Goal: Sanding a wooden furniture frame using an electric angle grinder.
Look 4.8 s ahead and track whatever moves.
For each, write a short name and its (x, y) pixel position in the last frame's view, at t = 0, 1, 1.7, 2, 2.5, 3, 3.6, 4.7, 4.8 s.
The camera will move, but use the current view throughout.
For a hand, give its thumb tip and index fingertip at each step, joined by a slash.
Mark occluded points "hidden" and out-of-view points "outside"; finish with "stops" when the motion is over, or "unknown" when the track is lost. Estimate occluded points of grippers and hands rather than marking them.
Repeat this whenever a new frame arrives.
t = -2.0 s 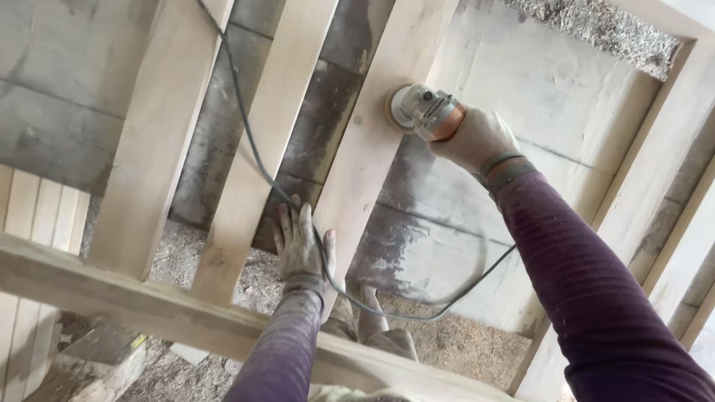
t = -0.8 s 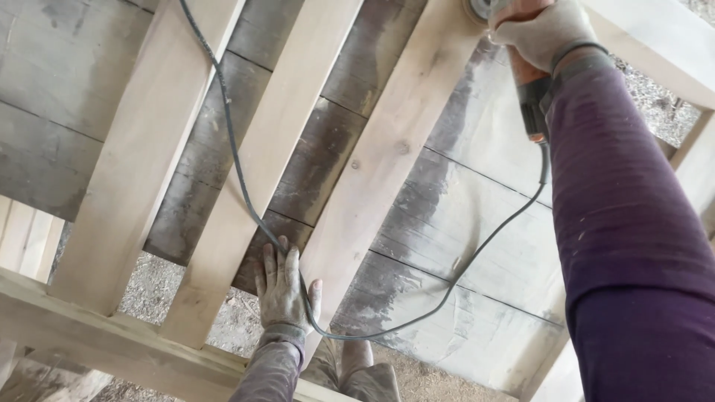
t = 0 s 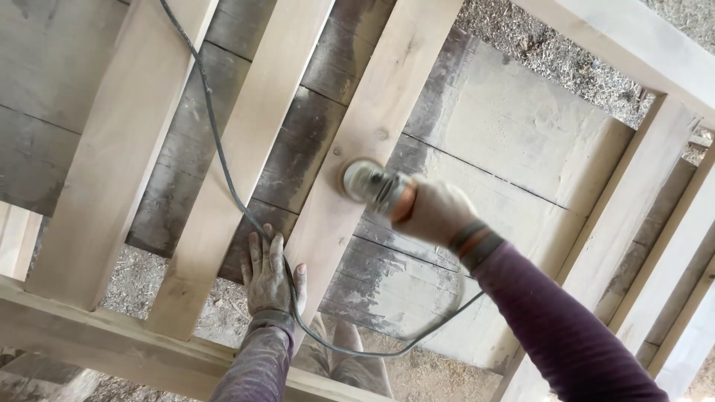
orange and grey corded angle grinder: (389, 193) (503, 51) (467, 67) (396, 140) (415, 96) (501, 26) (477, 52) (506, 13) (509, 11)
left hand: (303, 262)/(277, 231) (306, 268)/(280, 236) (306, 262)/(282, 230) (296, 254)/(268, 222) (302, 259)/(274, 226) (314, 271)/(288, 236) (311, 261)/(288, 228) stops
right hand: (393, 215)/(395, 201) (488, 79)/(507, 65) (452, 98)/(453, 73) (396, 171)/(391, 148) (421, 124)/(421, 106) (482, 60)/(500, 41) (459, 81)/(472, 63) (483, 47)/(506, 17) (487, 43)/(513, 27)

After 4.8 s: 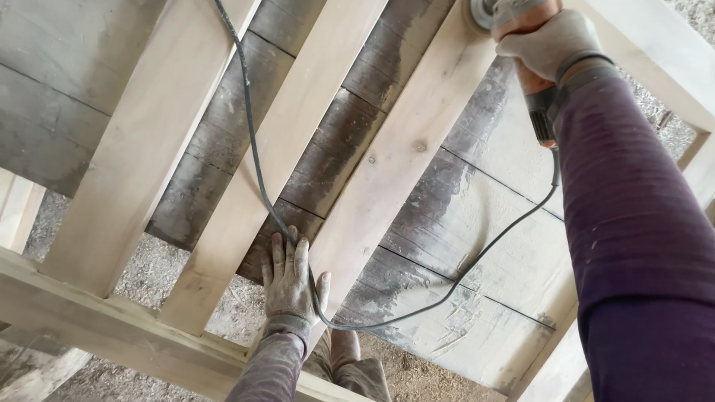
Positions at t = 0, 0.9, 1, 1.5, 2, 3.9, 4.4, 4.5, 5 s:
orange and grey corded angle grinder: (525, 25) (379, 168) (384, 179) (489, 90) (383, 185) hidden hidden hidden outside
left hand: (326, 269)/(302, 236) (307, 247)/(278, 216) (306, 252)/(277, 221) (312, 266)/(287, 236) (285, 256)/(257, 227) outside/(427, 345) outside/(498, 365) outside/(526, 368) outside
right hand: (503, 56)/(530, 40) (381, 183)/(388, 172) (387, 191)/(392, 178) (472, 120)/(488, 102) (379, 208)/(381, 189) unknown

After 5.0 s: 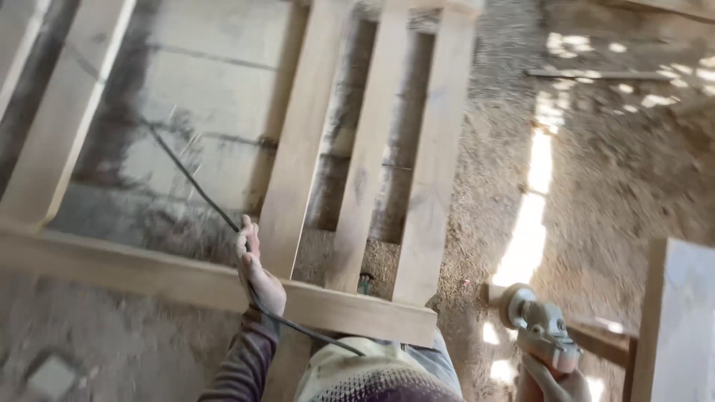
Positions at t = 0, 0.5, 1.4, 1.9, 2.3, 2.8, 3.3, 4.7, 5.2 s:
orange and grey corded angle grinder: (547, 344) (420, 182) (224, 240) (252, 249) (268, 213) (286, 137) (327, 30) (323, 45) (254, 186)
left hand: (243, 248)/(251, 220) (171, 308)/(175, 286) (208, 285)/(205, 281) (213, 278)/(207, 277) (217, 274)/(211, 271) (252, 264)/(247, 268) (247, 261)/(234, 270) (239, 266)/(227, 273) (245, 265)/(230, 271)
right hand: (532, 357)/(543, 333) (416, 202)/(417, 194) (223, 257)/(233, 231) (255, 268)/(262, 237) (273, 231)/(275, 205) (289, 156)/(291, 131) (316, 44)/(324, 27) (321, 66)/(331, 48) (259, 205)/(257, 184)

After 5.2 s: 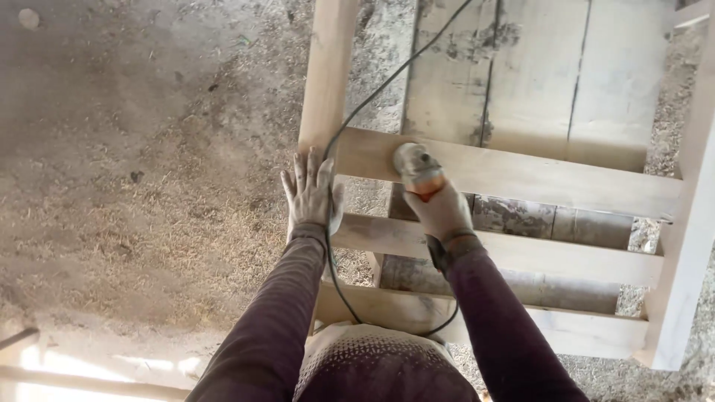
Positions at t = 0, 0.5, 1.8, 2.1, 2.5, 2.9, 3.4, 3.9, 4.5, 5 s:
orange and grey corded angle grinder: (425, 184) (392, 182) (427, 194) (387, 197) (491, 184) (394, 158) (412, 168) (464, 180) (545, 186) (423, 158)
right hand: (407, 194)/(424, 184) (384, 199)/(404, 184) (413, 204)/(432, 195) (380, 210)/(399, 197) (471, 187)/(486, 188) (378, 165)/(401, 157) (396, 181)/(423, 168) (445, 191)/(471, 180) (528, 181)/(538, 186) (407, 169)/(416, 162)

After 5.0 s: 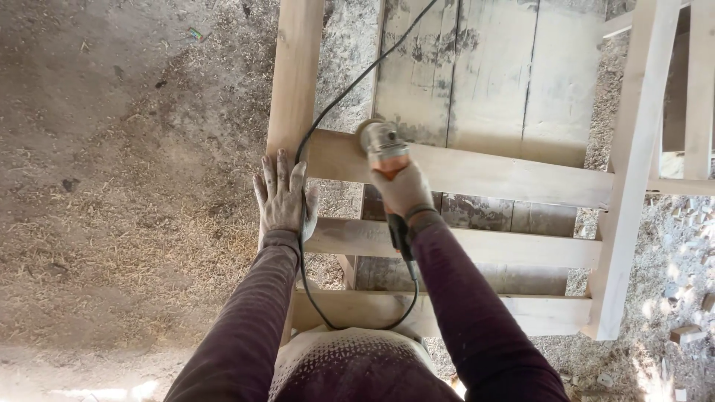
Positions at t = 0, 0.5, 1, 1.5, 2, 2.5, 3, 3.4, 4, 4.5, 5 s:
orange and grey corded angle grinder: (390, 163) (476, 183) (531, 183) (579, 184) (504, 166) (557, 182) (585, 180) (587, 208) (559, 214) (511, 205) (526, 211)
left hand: (314, 185)/(299, 160) (322, 185)/(305, 158) (348, 204)/(332, 185) (360, 196)/(335, 181) stops
right hand: (374, 174)/(383, 167) (460, 195)/(471, 185) (513, 190)/(527, 188) (564, 181)/(577, 180) (494, 168)/(496, 167) (544, 189)/(548, 185) (569, 180)/(573, 185) (573, 208)/(574, 211) (544, 214)/(545, 212) (497, 211)/(507, 206) (514, 219)/(527, 214)

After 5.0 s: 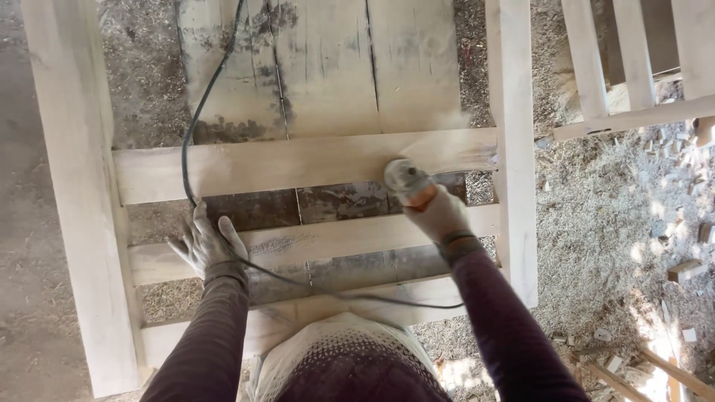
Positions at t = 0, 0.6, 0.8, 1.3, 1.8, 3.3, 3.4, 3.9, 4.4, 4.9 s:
orange and grey corded angle grinder: (418, 193) (473, 192) (493, 189) (466, 184) (370, 190) (384, 176) (358, 183) (444, 180) (404, 172) (265, 190)
left hand: (221, 216)/(201, 203) (220, 215)/(201, 203) (220, 215)/(200, 203) (217, 215)/(202, 203) (219, 215)/(200, 203) (220, 223)/(200, 207) (221, 223)/(202, 209) (222, 224)/(200, 212) (223, 224)/(202, 210) (163, 245)/(174, 214)
right hand: (405, 204)/(422, 195) (454, 204)/(469, 193) (473, 195)/(483, 193) (449, 190)/(455, 185) (362, 204)/(379, 192) (370, 190)/(382, 184) (347, 197)/(363, 189) (428, 192)/(438, 185) (386, 181)/(400, 181) (255, 210)/(272, 199)

